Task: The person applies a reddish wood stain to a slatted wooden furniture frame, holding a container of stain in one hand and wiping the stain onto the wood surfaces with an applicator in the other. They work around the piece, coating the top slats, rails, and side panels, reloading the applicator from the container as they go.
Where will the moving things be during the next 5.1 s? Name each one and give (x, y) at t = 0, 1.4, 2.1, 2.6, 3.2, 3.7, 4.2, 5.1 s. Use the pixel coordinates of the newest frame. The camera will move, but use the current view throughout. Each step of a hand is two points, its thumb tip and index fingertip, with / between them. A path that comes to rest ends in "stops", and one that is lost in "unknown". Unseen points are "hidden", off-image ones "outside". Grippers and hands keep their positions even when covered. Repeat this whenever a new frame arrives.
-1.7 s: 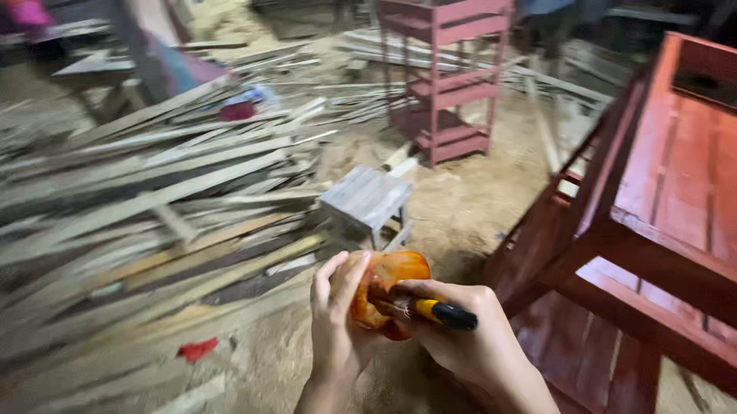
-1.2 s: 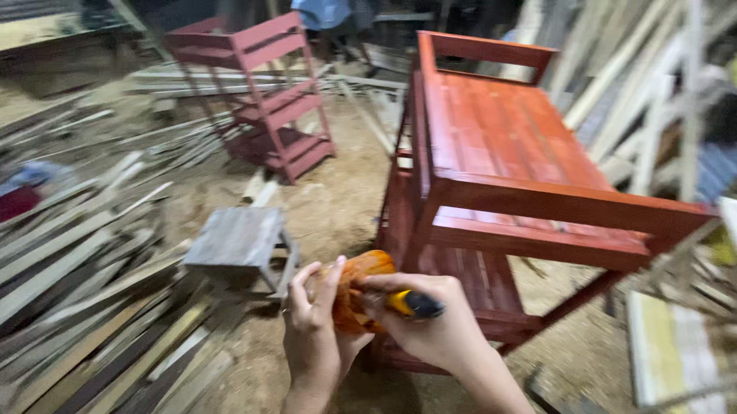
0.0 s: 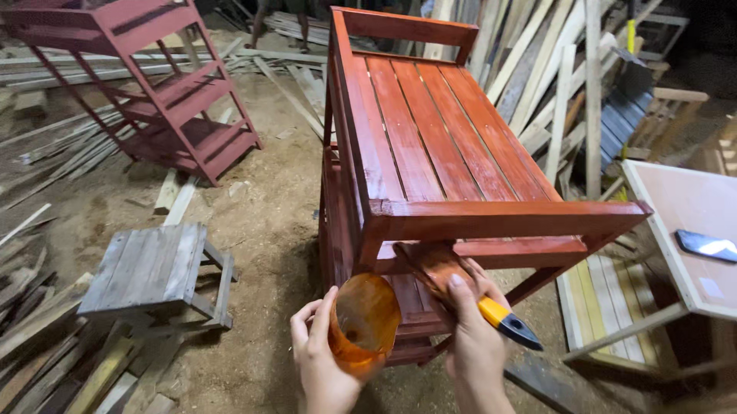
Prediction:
orange plastic stain cup: (364, 324) (400, 329) (425, 331) (423, 333) (429, 335) (452, 321) (460, 328) (429, 339)
cloth-wrapped brush with yellow and black handle: (470, 294) (534, 299) (556, 322) (517, 315) (530, 320) (540, 310) (566, 303) (560, 306)
left hand: (379, 352)/(332, 285) (416, 370)/(373, 287) (440, 368)/(401, 300) (443, 368)/(400, 301) (451, 375)/(407, 303) (472, 358)/(430, 289) (484, 367)/(437, 291) (452, 377)/(404, 304)
right hand: (459, 280)/(464, 269) (511, 284)/(533, 262) (552, 324)/(550, 300) (513, 304)/(501, 290) (529, 314)/(521, 296) (539, 309)/(531, 294) (563, 299)/(553, 287) (550, 310)/(549, 287)

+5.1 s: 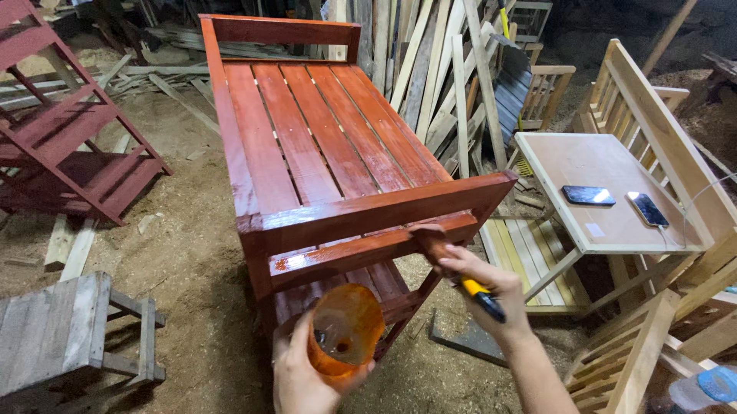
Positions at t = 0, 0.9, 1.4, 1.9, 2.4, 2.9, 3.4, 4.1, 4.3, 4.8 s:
orange plastic stain cup: (346, 334) (251, 341) (239, 347) (235, 350) (262, 336) (249, 324) (255, 336) (278, 305) (294, 297) (308, 306)
cloth-wrapped brush with yellow and black handle: (457, 273) (404, 284) (388, 287) (363, 287) (408, 273) (461, 269) (350, 337) (351, 284) (388, 232) (464, 237)
left hand: (371, 364)/(317, 305) (285, 362)/(221, 315) (274, 372)/(206, 316) (268, 381)/(199, 319) (294, 367)/(227, 306) (288, 347)/(208, 303) (283, 376)/(221, 303) (308, 339)/(243, 273) (329, 323)/(269, 270) (339, 333)/(281, 284)
right hand: (451, 278)/(445, 257) (389, 290)/(383, 268) (379, 276)/(392, 271) (353, 279)/(364, 273) (402, 267)/(413, 259) (450, 261)/(463, 255) (340, 353)/(333, 311) (361, 301)/(332, 264) (373, 250)/(372, 216) (450, 241)/(455, 219)

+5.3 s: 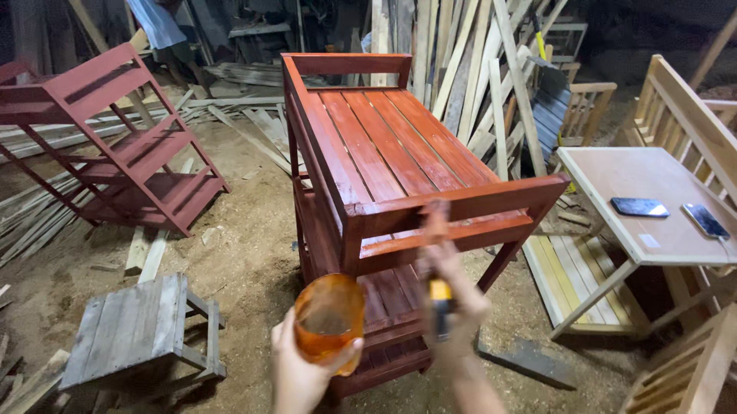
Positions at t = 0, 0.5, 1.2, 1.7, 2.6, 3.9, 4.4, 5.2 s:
orange plastic stain cup: (329, 320) (319, 326) (428, 274) (407, 286) (408, 283) (413, 282) (352, 298) (272, 296)
cloth-wrapped brush with yellow and black handle: (438, 274) (414, 281) (619, 229) (510, 256) (560, 199) (625, 169) (432, 191) (400, 167)
left hand: (361, 344)/(313, 301) (349, 353)/(299, 305) (458, 300)/(412, 248) (442, 305)/(391, 263) (442, 302)/(395, 258) (445, 307)/(392, 257) (385, 328)/(329, 273) (299, 326)/(256, 271)
right hand: (427, 267)/(430, 252) (393, 284)/(398, 261) (603, 222)/(611, 212) (496, 257)/(505, 235) (542, 202)/(542, 182) (602, 171)/(607, 154) (419, 202)/(412, 181) (381, 171)/(385, 153)

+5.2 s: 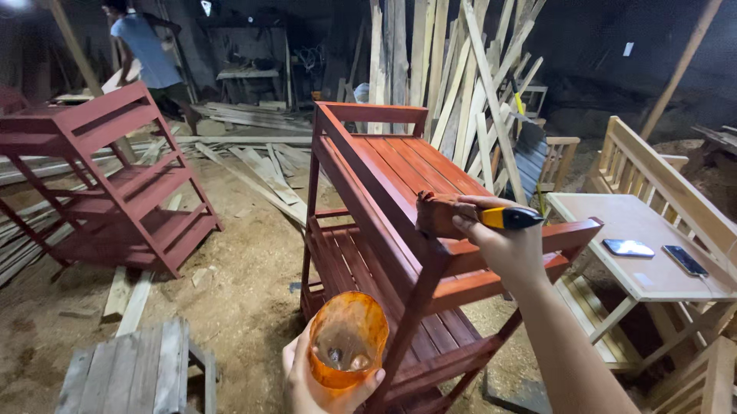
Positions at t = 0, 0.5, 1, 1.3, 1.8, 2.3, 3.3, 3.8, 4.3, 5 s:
orange plastic stain cup: (348, 342) (335, 269) (324, 232) (313, 212) (296, 176) (312, 190) (304, 202) (289, 163) (299, 144) (285, 144)
cloth-wrapped brush with yellow and black handle: (478, 216) (447, 184) (501, 231) (446, 195) (436, 232) (393, 188) (414, 218) (361, 143) (424, 229) (329, 125)
left hand: (378, 373)/(328, 316) (351, 303)/(314, 238) (337, 261)/(312, 207) (322, 239)/(304, 190) (296, 202)/(295, 158) (306, 217)/(316, 170) (300, 227)/(309, 181) (289, 182)/(295, 147) (294, 162)/(304, 131) (284, 160)/(288, 134)
right hand: (460, 219)/(461, 203) (431, 188)/(436, 173) (481, 235)/(485, 217) (434, 201)/(436, 185) (420, 236)/(435, 220) (382, 189)/(397, 179) (402, 212)/(421, 203) (350, 140)/(360, 134) (416, 217)/(441, 215) (323, 125)/(334, 117)

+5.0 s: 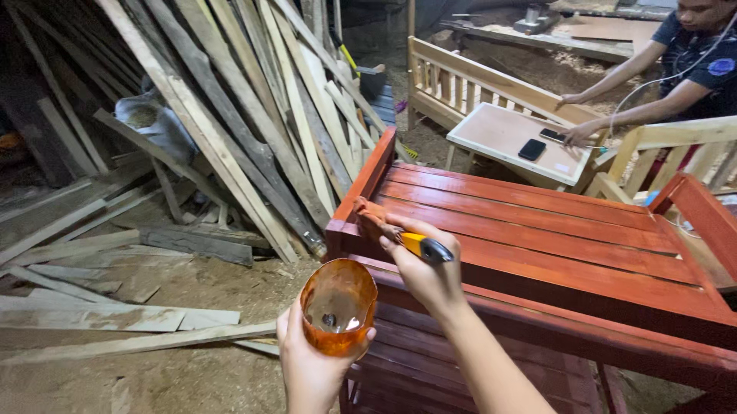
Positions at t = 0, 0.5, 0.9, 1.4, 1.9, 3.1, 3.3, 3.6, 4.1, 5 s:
orange plastic stain cup: (337, 307) (318, 312) (330, 313) (352, 315) (375, 320) (380, 345) (371, 343) (368, 341) (354, 337) (345, 345)
cloth-wrapped brush with yellow and black handle: (400, 233) (455, 244) (405, 221) (523, 274) (432, 324) (483, 367) (472, 356) (432, 312) (406, 289) (385, 292)
left hand: (373, 335)/(317, 289) (356, 340)/(294, 294) (367, 340)/(308, 291) (377, 340)/(315, 281) (393, 343)/(345, 281) (401, 372)/(349, 318) (395, 371)/(341, 317) (390, 368)/(336, 316) (378, 362)/(322, 313) (370, 371)/(313, 322)
right hand: (389, 238)/(391, 216) (435, 249)/(440, 225) (388, 227)/(393, 210) (497, 287)/(501, 250) (430, 344)/(409, 307) (470, 375)/(476, 340) (460, 364)/(468, 331) (440, 323)/(423, 290) (408, 301)/(391, 269) (390, 303)/(372, 288)

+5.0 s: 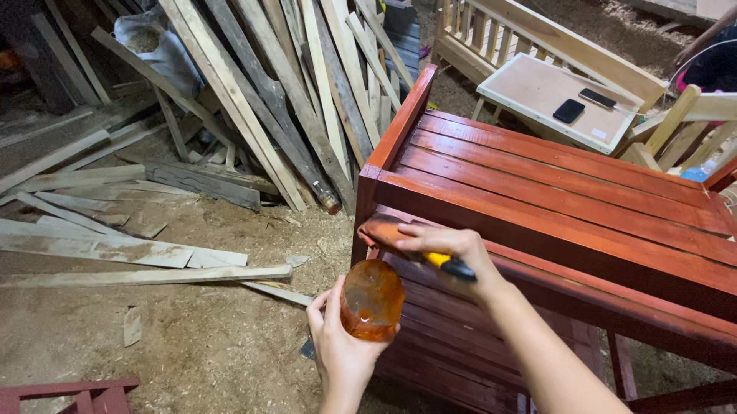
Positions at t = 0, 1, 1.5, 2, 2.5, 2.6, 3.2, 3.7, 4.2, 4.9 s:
orange plastic stain cup: (371, 300) (388, 298) (406, 305) (480, 330) (508, 358) (521, 364) (613, 402) outside outside (607, 403)
cloth-wrapped brush with yellow and black handle: (419, 250) (564, 316) (511, 309) (649, 360) (604, 345) (684, 377) outside outside outside outside
left hand: (396, 329)/(338, 274) (412, 329)/(356, 272) (426, 339)/(379, 277) (497, 368)/(455, 293) (523, 396)/(482, 322) (536, 403)/(494, 324) outside/(586, 362) outside/(663, 378) outside/(665, 376) outside/(589, 354)
right hand: (423, 262)/(406, 245) (559, 326)/(544, 294) (517, 324)/(505, 291) (651, 378)/(638, 332) (619, 370)/(596, 325) outside/(680, 363) (723, 403)/(726, 373) outside outside outside

